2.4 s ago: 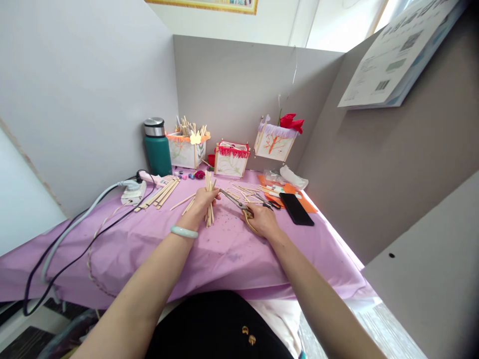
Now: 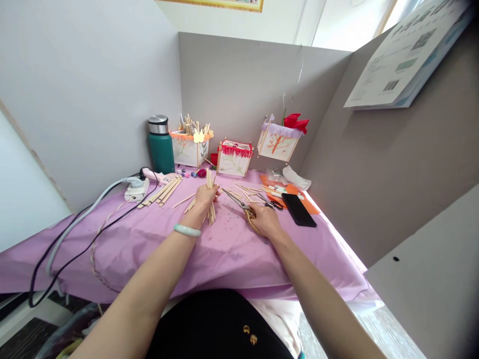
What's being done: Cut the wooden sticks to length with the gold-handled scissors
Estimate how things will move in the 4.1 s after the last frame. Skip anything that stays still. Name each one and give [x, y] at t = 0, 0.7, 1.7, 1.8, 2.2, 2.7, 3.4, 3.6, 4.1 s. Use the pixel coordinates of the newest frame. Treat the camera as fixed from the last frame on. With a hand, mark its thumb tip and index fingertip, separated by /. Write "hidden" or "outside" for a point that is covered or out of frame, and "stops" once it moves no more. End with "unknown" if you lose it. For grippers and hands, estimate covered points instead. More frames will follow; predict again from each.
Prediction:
bundle of wooden sticks: [211, 197] [212, 197] [205, 187] [205, 187] [210, 185] [216, 192] stops
left hand: [218, 186]/[217, 192] [219, 188]/[220, 187] [212, 172]/[214, 175] [213, 171]/[216, 175] [221, 177]/[222, 181] [227, 181]/[228, 184] [220, 179]/[222, 182] [222, 181]/[224, 185] [227, 182]/[228, 180]

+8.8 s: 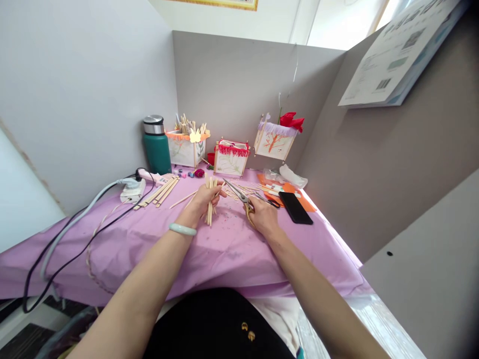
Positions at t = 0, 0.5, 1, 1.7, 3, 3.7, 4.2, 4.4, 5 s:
gold-handled scissors: [245, 201] [245, 201] [244, 201] [244, 202] [247, 200] [259, 193] [258, 194] [264, 192] [256, 194]
single wooden stick: hidden hidden hidden hidden [219, 199] [233, 190] [228, 210] [231, 208] [228, 206]
left hand: [224, 189]/[223, 184] [224, 188]/[223, 183] [226, 186]/[222, 187] [225, 185]/[222, 187] [216, 176]/[215, 182] [224, 184]/[225, 182] [231, 196]/[234, 198] [235, 202]/[239, 201] [235, 204]/[239, 198]
right hand: [246, 205]/[247, 202] [245, 207]/[247, 200] [246, 206]/[247, 200] [245, 207]/[246, 202] [247, 206]/[248, 204] [249, 200]/[250, 195] [250, 202]/[249, 195] [253, 198]/[254, 192] [246, 200]/[248, 194]

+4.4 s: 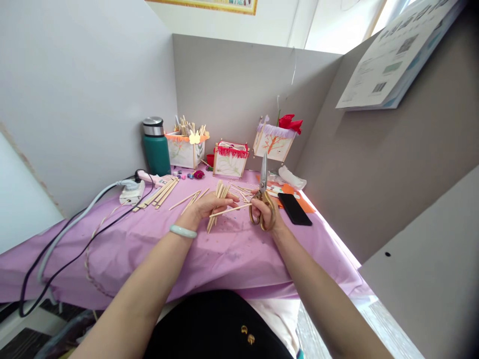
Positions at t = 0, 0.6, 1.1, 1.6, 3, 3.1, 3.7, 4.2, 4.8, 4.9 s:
gold-handled scissors: [263, 193] [255, 196] [247, 201] stops
bundle of wooden sticks: [217, 205] [217, 205] [209, 196] [209, 195] [210, 195] [209, 195] [209, 195] [208, 195] stops
single wooden stick: [231, 209] [227, 208] [214, 199] [212, 198] [213, 198] [213, 198] [213, 198] [213, 198] [212, 198] [209, 197]
left hand: [235, 203]/[239, 202] [234, 206]/[239, 199] [223, 193]/[226, 184] [224, 190]/[225, 185] [225, 191]/[227, 185] [225, 191]/[227, 185] [224, 191]/[226, 185] [224, 190]/[226, 184] [223, 191]/[225, 185] [220, 189]/[222, 184]
right hand: [252, 199]/[253, 193] [245, 201]/[247, 196] [247, 207]/[247, 202] [246, 208]/[247, 204] stops

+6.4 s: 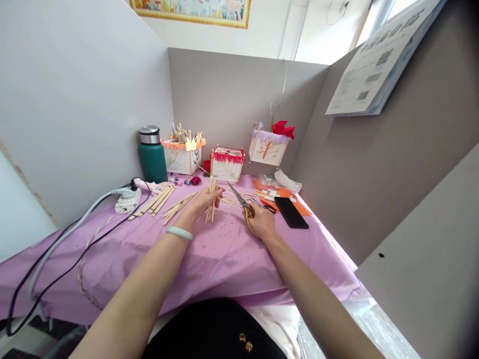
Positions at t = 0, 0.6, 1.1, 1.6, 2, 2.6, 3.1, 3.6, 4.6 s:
left hand: [225, 190]/[223, 191] [223, 195]/[221, 202] [222, 196]/[220, 200] [221, 197]/[218, 202] [221, 195]/[222, 202] [223, 195]/[221, 200] [222, 196]/[220, 196] [221, 197]/[221, 192] [224, 198]/[222, 199]

